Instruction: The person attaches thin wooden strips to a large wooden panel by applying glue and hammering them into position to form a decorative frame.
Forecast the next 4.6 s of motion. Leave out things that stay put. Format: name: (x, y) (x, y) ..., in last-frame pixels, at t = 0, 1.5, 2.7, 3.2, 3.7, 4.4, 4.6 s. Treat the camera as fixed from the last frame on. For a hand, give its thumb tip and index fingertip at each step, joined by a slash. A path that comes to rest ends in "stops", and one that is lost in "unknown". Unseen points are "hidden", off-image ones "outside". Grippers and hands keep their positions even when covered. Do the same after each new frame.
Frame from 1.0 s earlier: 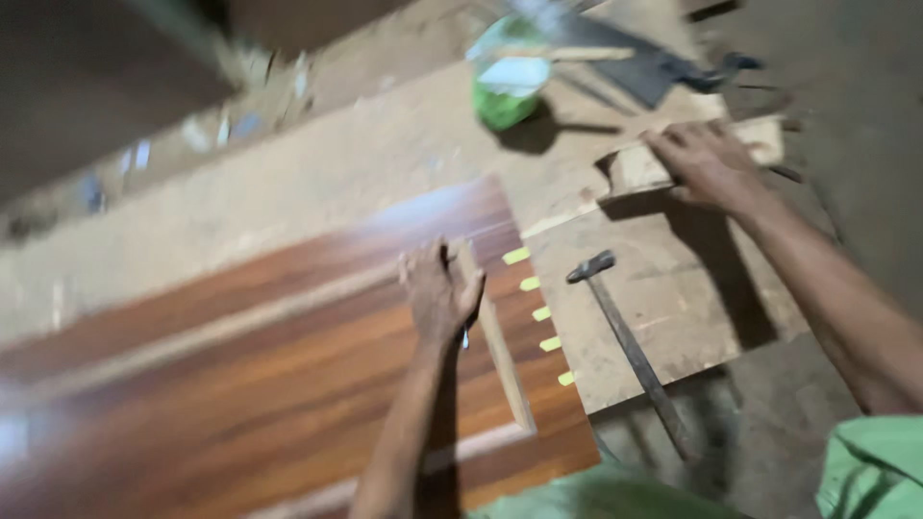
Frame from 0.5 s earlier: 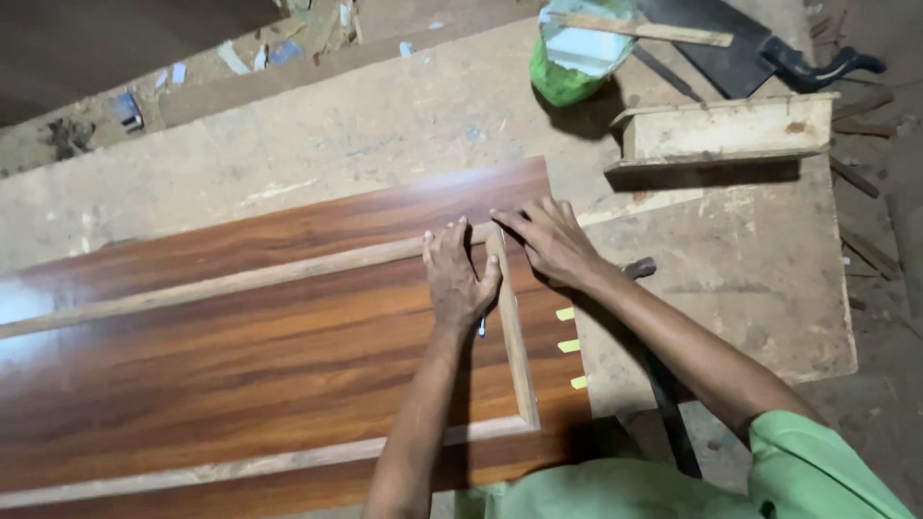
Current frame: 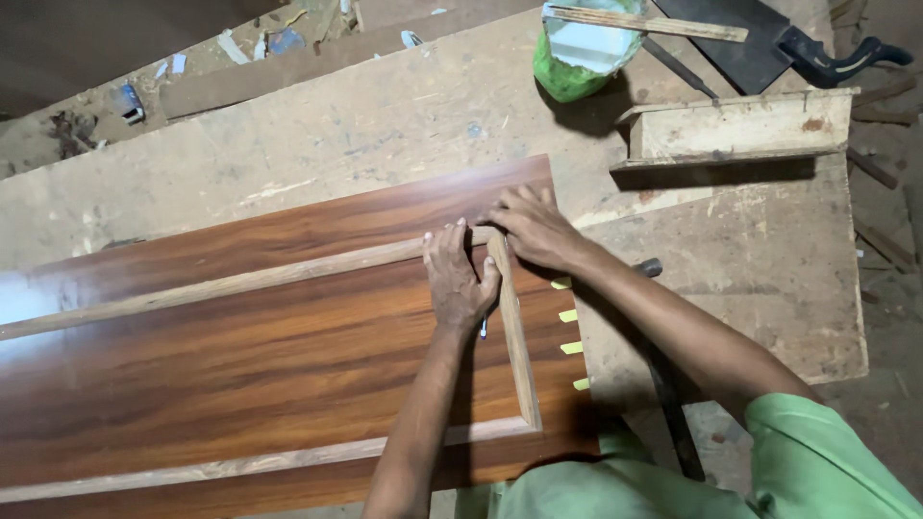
hammer: (658, 363) (658, 363) (658, 363) (658, 363) (660, 355) (652, 300) (672, 259)
white and blue pen: (483, 326) (483, 326) (483, 326) (483, 326) (483, 326) (483, 326) (492, 299)
left hand: (489, 260)/(459, 221) (486, 253)/(462, 214) (479, 233)/(460, 193) (545, 410)/(532, 360) (546, 400)/(536, 358) (485, 306)/(471, 291) (478, 285)/(465, 283)
right hand: (520, 224)/(492, 220) (513, 254)/(515, 193) (567, 419)/(571, 365) (593, 417)/(609, 375) (668, 351)/(696, 321) (641, 298)/(653, 274) (646, 254)/(655, 229)

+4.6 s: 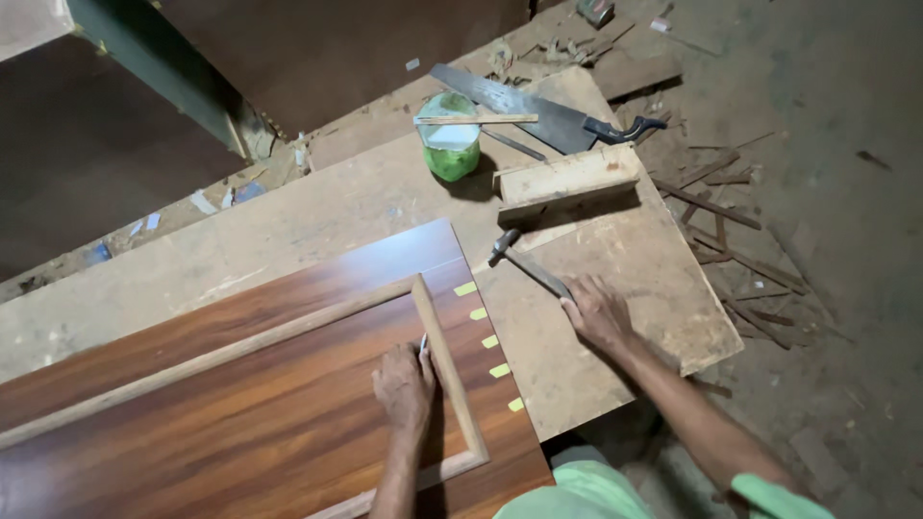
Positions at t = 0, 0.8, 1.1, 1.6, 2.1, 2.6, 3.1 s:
hammer: (570, 296) (587, 305) stops
white and blue pen: (423, 347) (532, 254) (555, 238) stops
left hand: (424, 350)/(412, 350) (534, 266)/(520, 247) (527, 268)/(507, 247) (422, 362)/(385, 351) (423, 359)/(391, 347) (426, 349)/(402, 335) (420, 336)/(401, 319)
right hand: (564, 301)/(567, 279) (599, 308)/(596, 288) (619, 247)/(626, 250) (536, 140)/(536, 158) (541, 139)/(543, 148) (554, 178)/(549, 164) (587, 108)/(595, 122)

